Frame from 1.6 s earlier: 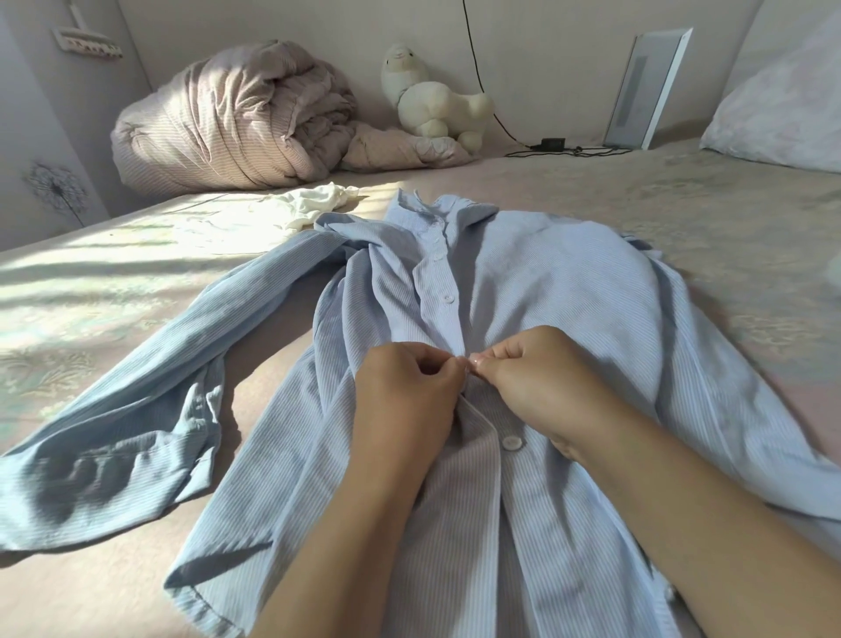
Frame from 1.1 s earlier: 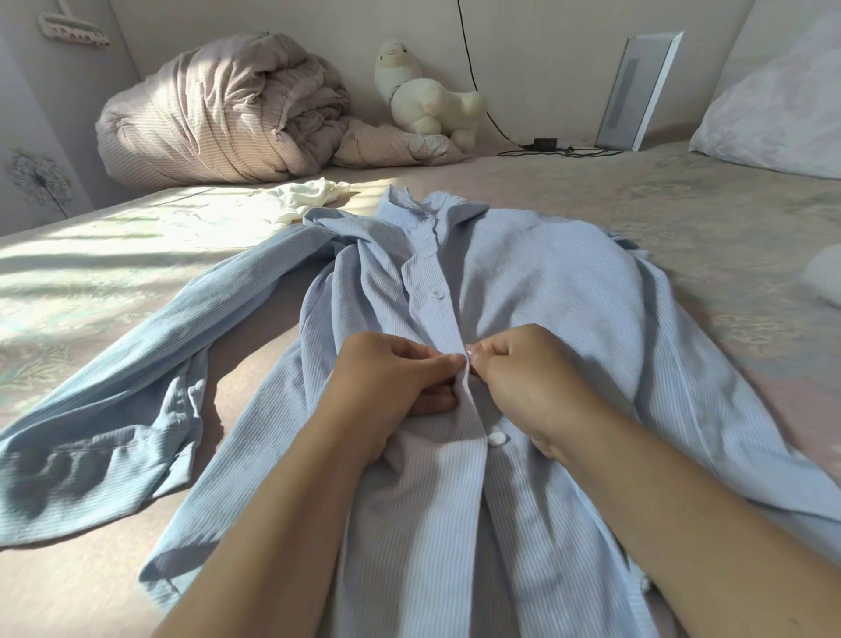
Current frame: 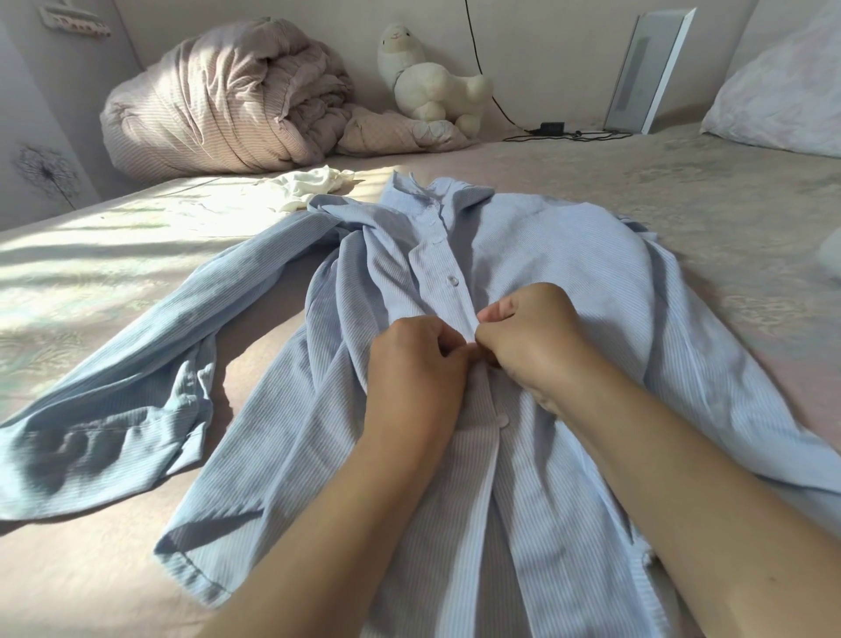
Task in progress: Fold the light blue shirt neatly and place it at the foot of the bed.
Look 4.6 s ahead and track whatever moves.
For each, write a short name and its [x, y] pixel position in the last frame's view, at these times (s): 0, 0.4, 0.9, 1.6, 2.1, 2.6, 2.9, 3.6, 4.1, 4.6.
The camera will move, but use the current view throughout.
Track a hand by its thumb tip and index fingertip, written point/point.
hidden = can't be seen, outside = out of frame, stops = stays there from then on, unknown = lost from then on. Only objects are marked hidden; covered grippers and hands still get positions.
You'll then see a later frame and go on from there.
light blue button-up shirt: [467, 316] [470, 316] [478, 312] [469, 313] [463, 318] [469, 316] [469, 316] [472, 350] stops
left hand: [476, 344]/[472, 357] [477, 335]/[478, 354] [468, 319]/[453, 347] [462, 321]/[454, 354] [464, 322]/[455, 351] [467, 321]/[466, 349] [472, 312]/[457, 347] [453, 392]/[446, 407] [471, 400]/[479, 424] [479, 412]/[488, 420]
right hand: [479, 331]/[470, 325] [481, 332]/[492, 308] [478, 332]/[493, 313] [479, 314]/[494, 311] [465, 339]/[476, 317] [475, 328]/[482, 315] [477, 325]/[491, 308] [482, 405]/[522, 436] [480, 396]/[493, 433] [486, 398]/[497, 429]

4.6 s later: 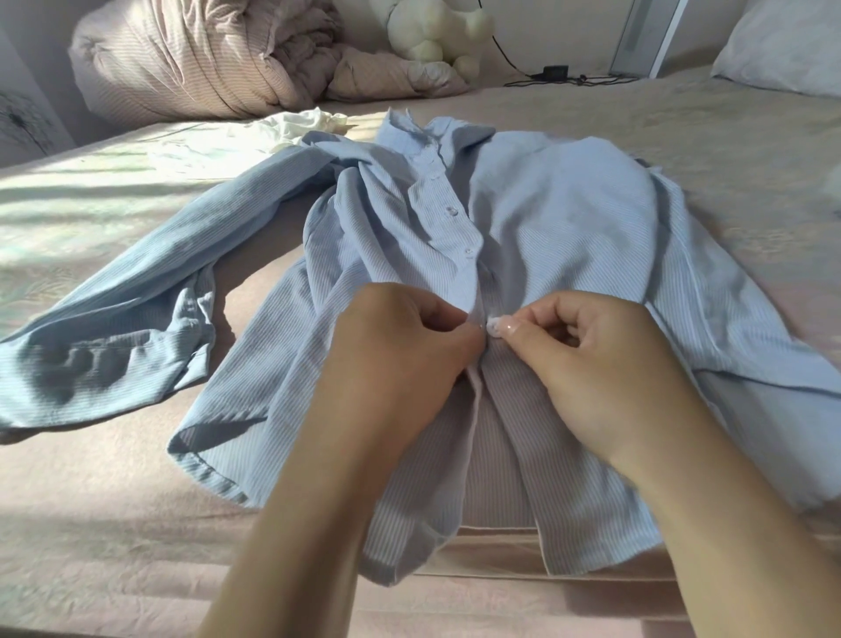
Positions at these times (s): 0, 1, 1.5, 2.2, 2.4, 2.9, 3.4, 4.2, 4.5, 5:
left hand: [482, 327]/[491, 333] [476, 326]/[486, 335] [490, 330]/[490, 334] [503, 337]/[495, 344] [508, 338]/[498, 346] [504, 339]/[494, 348] [502, 339]/[491, 353] [517, 313]/[499, 331] [490, 304]/[469, 351] [487, 308]/[479, 351]
right hand: [489, 315]/[499, 343] [492, 312]/[498, 344] [493, 313]/[487, 337] [504, 320]/[504, 360] [506, 308]/[496, 355] [503, 309]/[503, 311] [515, 317]/[507, 299] [529, 320]/[540, 319] [505, 305]/[532, 318] [506, 336]/[528, 331]

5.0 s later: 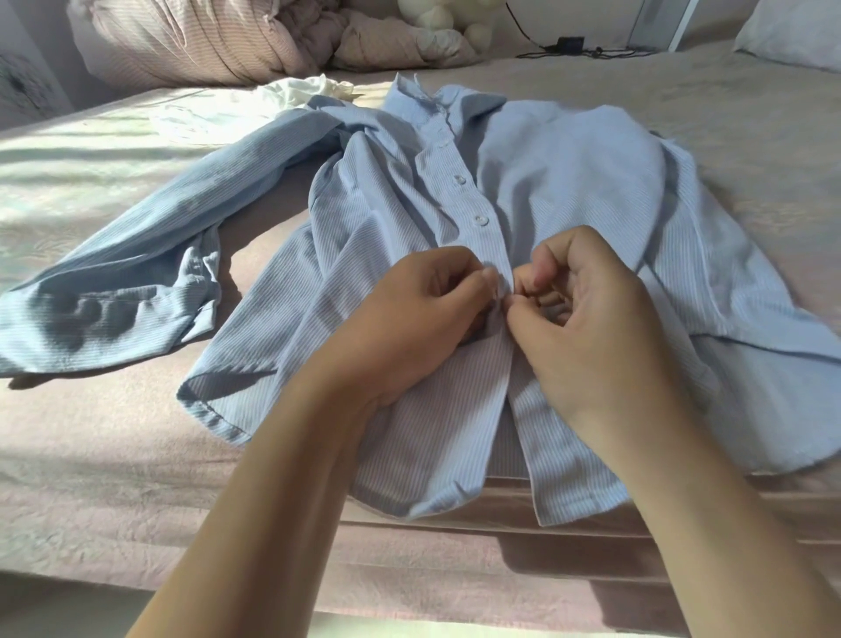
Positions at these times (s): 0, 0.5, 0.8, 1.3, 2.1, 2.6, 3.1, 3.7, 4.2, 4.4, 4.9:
light blue button-up shirt: [485, 230] [485, 231] [484, 232] [493, 234] [483, 211] [486, 226] [484, 221] [496, 227] [499, 217] [498, 216] [492, 195]
left hand: [491, 270]/[483, 314] [496, 272]/[495, 308] [491, 272]/[495, 310] [355, 494]/[364, 260] [234, 510]/[294, 376] [289, 501]/[284, 352] [283, 404]/[276, 378] [286, 397]/[297, 360] [323, 337]/[325, 234] [297, 364]/[296, 244] [49, 359]/[108, 323]
right hand: [509, 299]/[532, 291] [502, 277]/[524, 269] [515, 279]/[527, 282] [654, 439]/[613, 307] [780, 459]/[734, 397] [735, 360]/[703, 300] [827, 326]/[791, 262] outside outside/[804, 304] outside/[770, 315] [740, 394]/[662, 301]

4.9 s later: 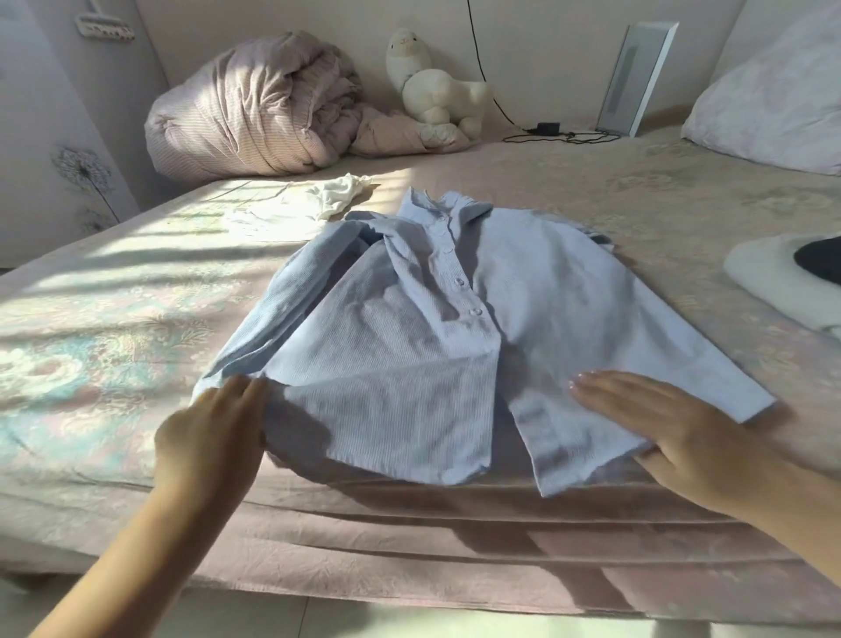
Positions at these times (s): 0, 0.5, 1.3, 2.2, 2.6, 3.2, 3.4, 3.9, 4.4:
light blue button-up shirt: [484, 320] [475, 336] [481, 342] [468, 290] [468, 273] [490, 235] [469, 251] [499, 253] [486, 241]
left hand: [235, 419]/[259, 395] [370, 452]/[406, 417] [474, 294]/[463, 257] [463, 254]/[453, 250] [458, 258]/[449, 255] [485, 221]/[470, 209] [520, 236]/[538, 221] [504, 273]/[502, 251] [548, 231]/[532, 215]
right hand: [630, 431]/[576, 381] [568, 467]/[534, 420] [507, 315]/[492, 286] [493, 269]/[496, 258] [510, 241]/[508, 242] [524, 211]/[514, 212] [568, 240]/[542, 241] [601, 204]/[615, 202] [638, 219]/[629, 226]

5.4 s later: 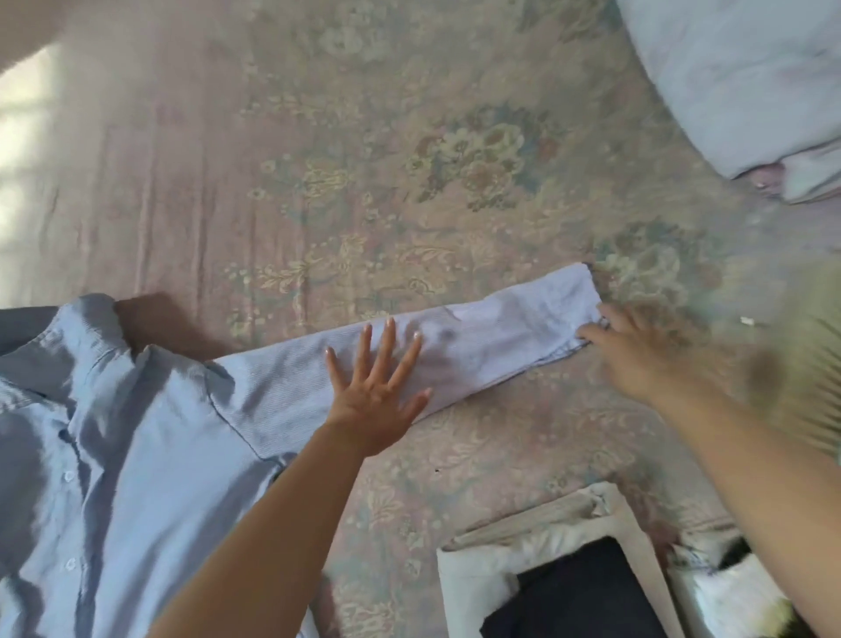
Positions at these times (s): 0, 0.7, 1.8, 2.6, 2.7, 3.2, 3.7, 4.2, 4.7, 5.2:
light blue button-up shirt: [125, 539] [164, 511] [224, 447] [205, 452] [194, 457] [142, 563] [176, 541] [205, 479] [225, 463] [229, 460]
left hand: [428, 389]/[416, 333] [472, 353]/[462, 308] [473, 356]/[460, 316] [478, 359]/[463, 314] [475, 367]/[462, 318] [272, 450]/[274, 407] outside outside/[7, 244] [117, 260]/[114, 230] [140, 237]/[138, 234]
right hand: [609, 357]/[583, 331] [623, 231]/[627, 238] [607, 296]/[615, 299] [512, 311]/[512, 266] [514, 324]/[517, 283] [352, 396]/[346, 349] [115, 310]/[160, 306] [150, 213]/[176, 212] [177, 254]/[174, 243] [163, 250]/[174, 218]

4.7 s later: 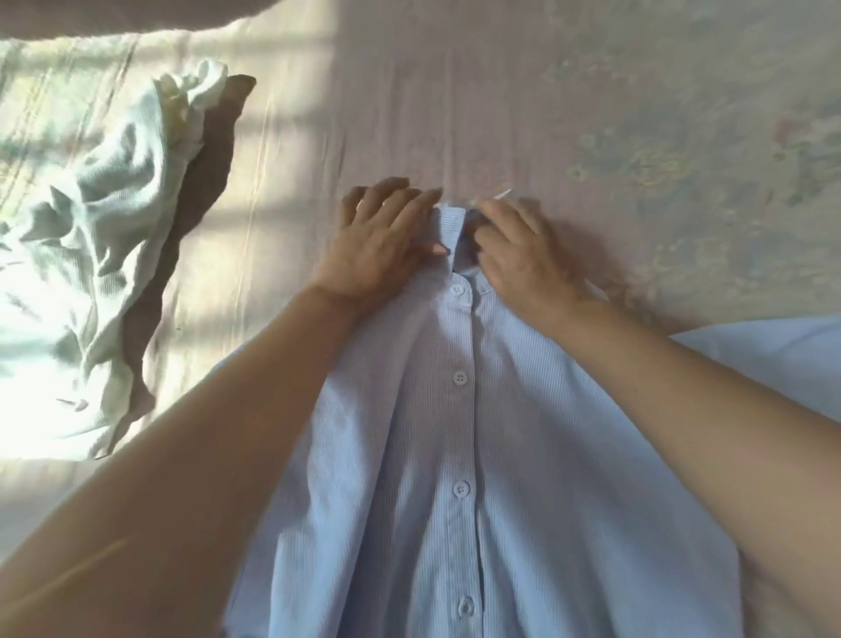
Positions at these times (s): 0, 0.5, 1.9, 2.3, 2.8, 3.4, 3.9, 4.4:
light blue button-up shirt: [473, 506] [474, 502] outside outside outside hidden hidden outside
left hand: [433, 236]/[423, 196] [435, 209]/[420, 205] outside outside outside unknown
right hand: [495, 237]/[482, 222] [480, 230]/[489, 189] outside/[265, 636] outside outside unknown

